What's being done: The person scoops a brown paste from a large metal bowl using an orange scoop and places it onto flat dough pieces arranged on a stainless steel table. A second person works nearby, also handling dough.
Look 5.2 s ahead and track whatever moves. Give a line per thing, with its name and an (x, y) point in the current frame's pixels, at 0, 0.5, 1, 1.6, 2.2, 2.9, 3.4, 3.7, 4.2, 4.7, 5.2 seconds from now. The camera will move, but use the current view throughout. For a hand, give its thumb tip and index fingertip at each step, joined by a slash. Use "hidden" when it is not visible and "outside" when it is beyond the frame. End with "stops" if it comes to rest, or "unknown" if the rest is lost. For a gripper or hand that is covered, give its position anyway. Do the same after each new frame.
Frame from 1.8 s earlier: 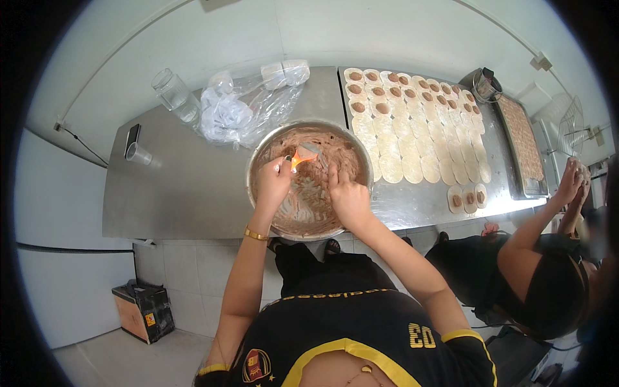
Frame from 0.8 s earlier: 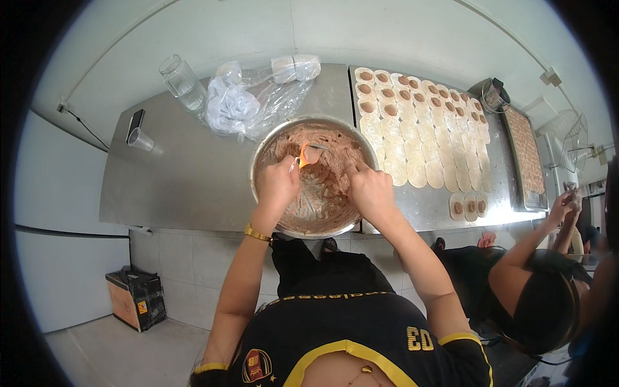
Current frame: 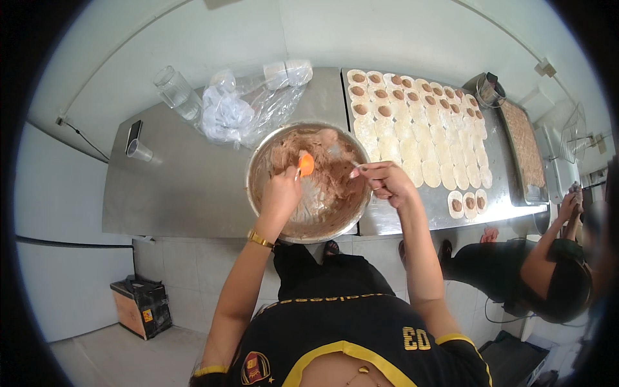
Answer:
orange measuring scoop: (306, 165) (296, 181) (301, 177) (275, 176) (271, 177) (274, 167) (284, 162) (285, 162) (285, 169) (284, 170) (290, 172)
metal spoon: (346, 159) (418, 108) (329, 155) (302, 174) (322, 173) (309, 164) (305, 162) (304, 161) (316, 169) (301, 167) (319, 170)
left hand: (296, 177)/(291, 178) (287, 189)/(283, 191) (280, 179)/(277, 183) (264, 183)/(265, 188) (262, 182)/(264, 191) (266, 167)/(269, 179) (274, 163)/(281, 175) (274, 163)/(281, 176) (270, 177)/(272, 185) (274, 172)/(278, 183) (276, 181)/(274, 185)
right hand: (368, 172)/(359, 172) (424, 124)/(424, 123) (359, 160)/(346, 152) (315, 179)/(319, 177) (335, 186)/(330, 182) (334, 198)/(327, 170) (331, 193)/(324, 167) (334, 195)/(323, 164) (330, 180)/(323, 169) (323, 202)/(319, 177) (334, 184)/(335, 179)

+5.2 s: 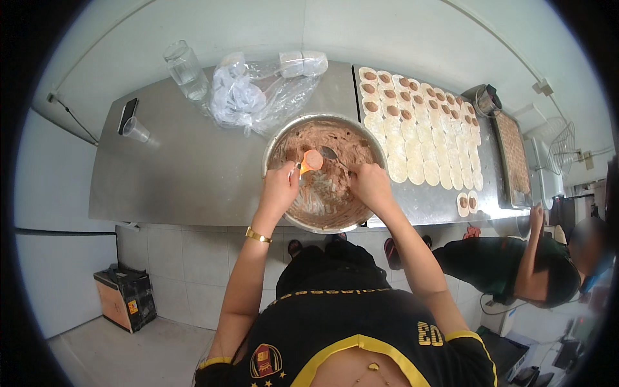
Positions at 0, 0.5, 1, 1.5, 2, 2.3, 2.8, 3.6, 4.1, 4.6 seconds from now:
orange measuring scoop: (310, 162) (314, 155) (312, 154) (330, 159) (314, 172) (310, 175) (290, 178) (297, 165) (316, 165) (314, 163)
metal spoon: (338, 162) (338, 157) (333, 158) (369, 151) (439, 121) (452, 96) (307, 158) (323, 160) (336, 167) (334, 163)
left hand: (295, 169)/(292, 173) (305, 163)/(301, 166) (305, 161)/(300, 164) (320, 167)/(315, 168) (309, 180)/(304, 180) (303, 182)/(298, 184) (281, 185)/(279, 188) (287, 167)/(289, 179) (304, 165)/(304, 178) (302, 162)/(305, 177)
right hand: (352, 177)/(352, 172) (355, 189)/(353, 178) (355, 185)/(351, 172) (390, 167)/(380, 166) (444, 135)/(445, 130) (446, 116)/(441, 111) (323, 164)/(324, 160) (353, 185)/(339, 163) (356, 201)/(352, 171) (352, 200)/(349, 171)

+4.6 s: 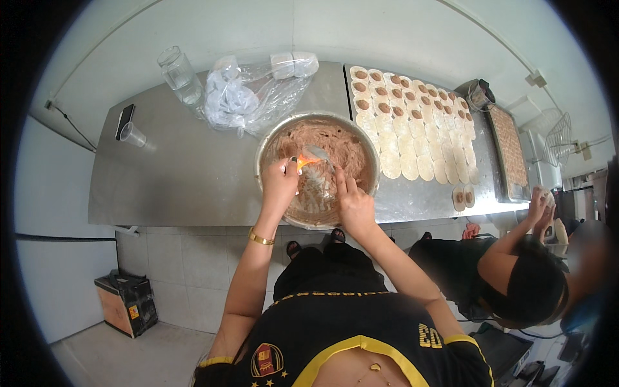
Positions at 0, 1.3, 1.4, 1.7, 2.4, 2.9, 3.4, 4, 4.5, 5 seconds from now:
orange measuring scoop: (306, 160) (317, 169) (317, 168) (304, 153) (317, 149) (325, 160) (303, 172) (286, 157) (275, 159) (271, 162)
metal spoon: (326, 160) (331, 173) (332, 174) (334, 157) (341, 149) (419, 119) (457, 112) (324, 147) (298, 154) (321, 191)
left hand: (294, 159)/(297, 174) (303, 173)/(301, 175) (306, 175)/(304, 175) (294, 160)/(290, 165) (308, 158)/(303, 161) (315, 169)/(312, 171) (295, 183)/(292, 186) (275, 166)/(271, 171) (266, 171)/(265, 174) (262, 170)/(262, 175)
right hand: (345, 195)/(341, 167) (342, 182)/(345, 181) (341, 183)/(344, 182) (350, 186)/(350, 176) (366, 171)/(359, 163) (428, 139)/(420, 136) (455, 128)/(455, 124) (346, 151)/(344, 151) (315, 166)/(316, 162) (335, 191)/(334, 191)

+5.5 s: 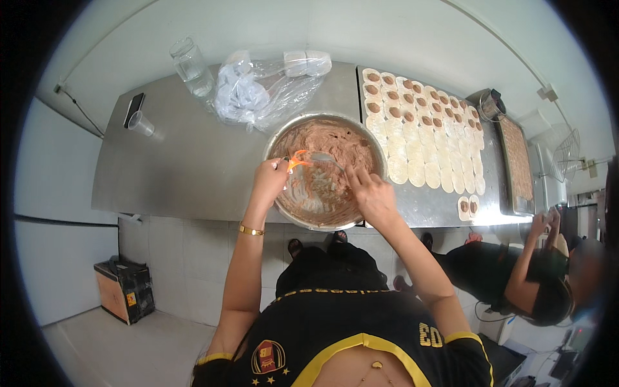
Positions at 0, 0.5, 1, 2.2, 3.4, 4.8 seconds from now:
orange measuring scoop: (298, 159) (311, 153) (309, 155) (303, 158) (311, 153) (328, 167)
metal spoon: (333, 163) (333, 157) (329, 159) (322, 159) (331, 159) (483, 125)
left hand: (285, 161)/(288, 174) (300, 153)/(301, 168) (297, 153)/(300, 167) (292, 156)/(295, 169) (301, 159)/(298, 163) (319, 174)/(315, 177)
right hand: (360, 188)/(350, 164) (353, 193)/(348, 163) (348, 196)/(345, 167) (340, 197)/(339, 170) (354, 184)/(349, 168) (482, 142)/(480, 137)

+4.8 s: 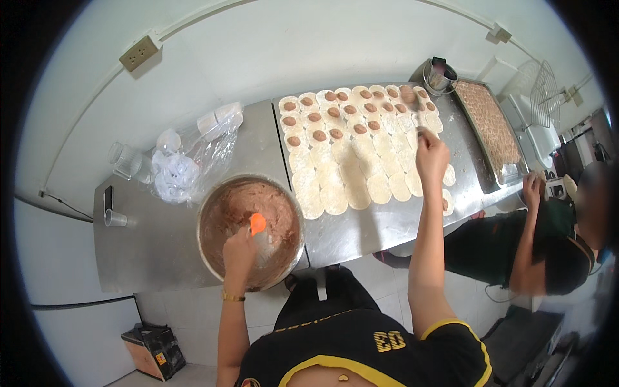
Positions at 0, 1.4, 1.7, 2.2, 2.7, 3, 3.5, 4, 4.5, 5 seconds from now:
orange measuring scoop: (257, 223) (213, 233) (212, 232) (213, 232) (211, 239) (218, 227) (231, 218) (230, 221) stops
metal spoon: (417, 114) (241, 215) (245, 222) (249, 228) (252, 225) (239, 223) (237, 214) (248, 205) (249, 217) (249, 220)
left hand: (249, 234)/(248, 237) (209, 245)/(213, 251) (208, 245)/(213, 249) (209, 244)/(213, 248) (204, 247)/(209, 252) (211, 236)/(219, 242) (222, 226)/(229, 237) stops
right hand: (422, 136)/(419, 129) (251, 214)/(255, 211) (259, 223)/(265, 222) (268, 236)/(272, 234) (271, 227)/(265, 223) (275, 237)/(253, 222) (269, 238)/(250, 219) (275, 234)/(260, 212) (279, 243)/(260, 222) (282, 244)/(262, 223)

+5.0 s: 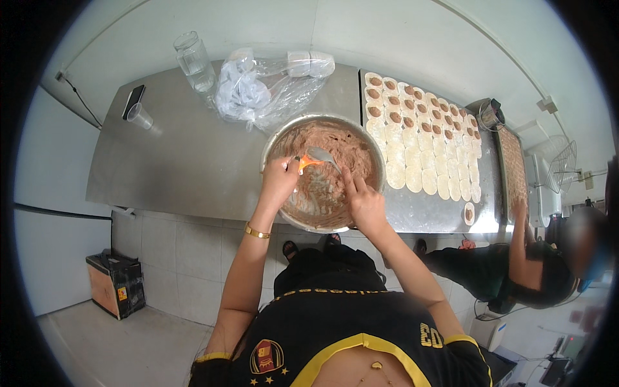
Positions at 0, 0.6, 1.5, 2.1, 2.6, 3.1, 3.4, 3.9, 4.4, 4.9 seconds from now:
orange measuring scoop: (309, 161) (304, 161) (307, 156) (314, 154) (336, 156) (310, 166) (302, 171) (313, 174) (281, 162) (280, 161)
metal spoon: (331, 162) (325, 163) (332, 161) (335, 162) (367, 165) (495, 141) (484, 138) (343, 159) (319, 143) (326, 164)
left hand: (295, 160)/(296, 173) (295, 161)/(298, 175) (298, 164)/(295, 168) (304, 164)/(302, 167) (326, 166)/(323, 165) (301, 175)/(297, 177) (291, 181)/(288, 186) (292, 175)/(285, 181) (268, 169)/(269, 177) (268, 169)/(269, 178)
right hand: (353, 195)/(346, 168) (347, 197)/(343, 169) (351, 192)/(346, 174) (357, 190)/(349, 172) (388, 178)/(379, 179) (491, 154)/(491, 151) (479, 150)/(478, 148) (372, 163)/(356, 157) (335, 147)/(339, 144) (338, 166)/(342, 165)

